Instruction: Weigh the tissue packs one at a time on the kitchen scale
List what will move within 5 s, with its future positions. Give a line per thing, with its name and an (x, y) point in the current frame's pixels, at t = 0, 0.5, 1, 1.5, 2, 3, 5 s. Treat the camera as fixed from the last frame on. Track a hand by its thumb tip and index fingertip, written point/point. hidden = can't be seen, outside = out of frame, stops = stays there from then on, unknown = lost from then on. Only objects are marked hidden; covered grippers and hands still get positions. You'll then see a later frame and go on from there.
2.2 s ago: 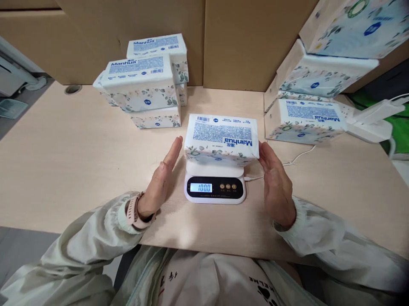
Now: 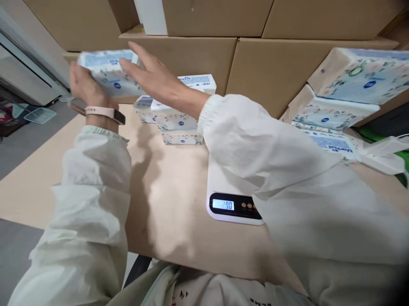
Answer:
Manhua floral tissue pack: (110, 73) (146, 87) stops
Manhua floral tissue pack: (323, 144) (323, 144) (328, 149) (253, 165) (248, 162) (248, 162) (335, 150)
right hand: (122, 41)/(122, 41) (374, 137)/(350, 128) (365, 152)/(345, 144) (285, 186)/(278, 157) (286, 194)/(288, 169) (282, 197)/(284, 170) (353, 160)/(363, 141)

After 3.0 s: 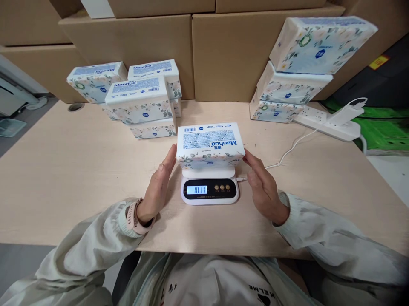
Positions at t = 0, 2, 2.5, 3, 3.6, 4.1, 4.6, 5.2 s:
Manhua floral tissue pack: (210, 145) (286, 122) (282, 125) stops
Manhua floral tissue pack: (321, 46) (321, 46) (298, 58) (266, 75) (206, 146) stops
right hand: (247, 173)/(245, 148) (303, 129)/(313, 111) (376, 66)/(363, 62) (312, 96)/(312, 64) (242, 171)/(244, 144) (243, 170)/(240, 145) (242, 171)/(240, 146) unknown

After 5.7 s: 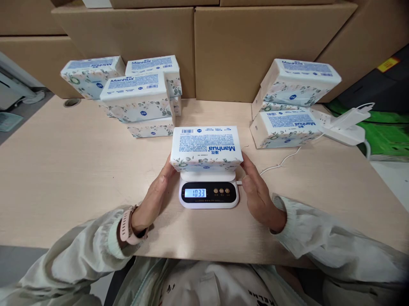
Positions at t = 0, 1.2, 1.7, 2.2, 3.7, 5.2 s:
Manhua floral tissue pack: (206, 149) hidden (313, 109) stops
Manhua floral tissue pack: (300, 82) (300, 82) (311, 69) (217, 135) (211, 152) (211, 152)

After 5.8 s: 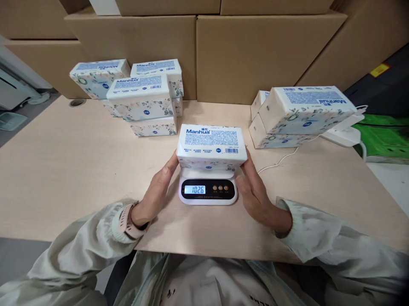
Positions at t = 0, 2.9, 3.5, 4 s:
Manhua floral tissue pack: (212, 148) (218, 103) stops
Manhua floral tissue pack: (259, 102) (227, 143) (211, 153) (210, 151)
left hand: (166, 163)/(188, 144) (167, 128)/(207, 126) (160, 161)/(186, 144) (157, 161)/(179, 140)
right hand: (235, 176)/(244, 142) (267, 148)/(249, 122) (239, 177)/(241, 147) (253, 175)/(254, 148)

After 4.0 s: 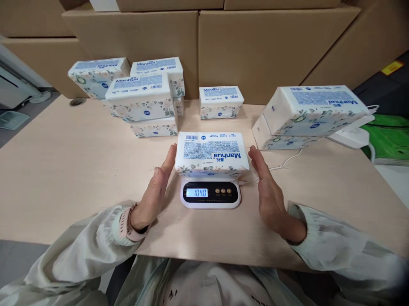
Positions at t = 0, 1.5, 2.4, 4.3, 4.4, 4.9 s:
Manhua floral tissue pack: (212, 154) (212, 154) (224, 74) (224, 78) stops
right hand: (257, 179)/(258, 151) (250, 182)/(251, 152) (242, 75)/(261, 53) (249, 181)/(257, 149) (249, 180)/(256, 149) (246, 182)/(251, 151)

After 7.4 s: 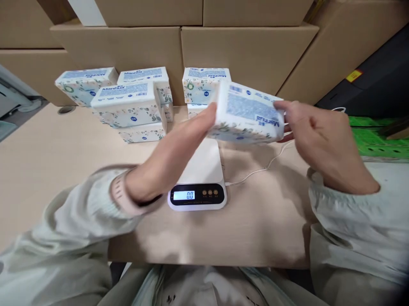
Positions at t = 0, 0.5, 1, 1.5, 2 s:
Manhua floral tissue pack: (248, 115) (193, 158) stops
left hand: (215, 114)/(230, 91) (147, 171)/(164, 151) (143, 175)/(162, 157) (144, 175)/(164, 155) (145, 173)/(165, 157)

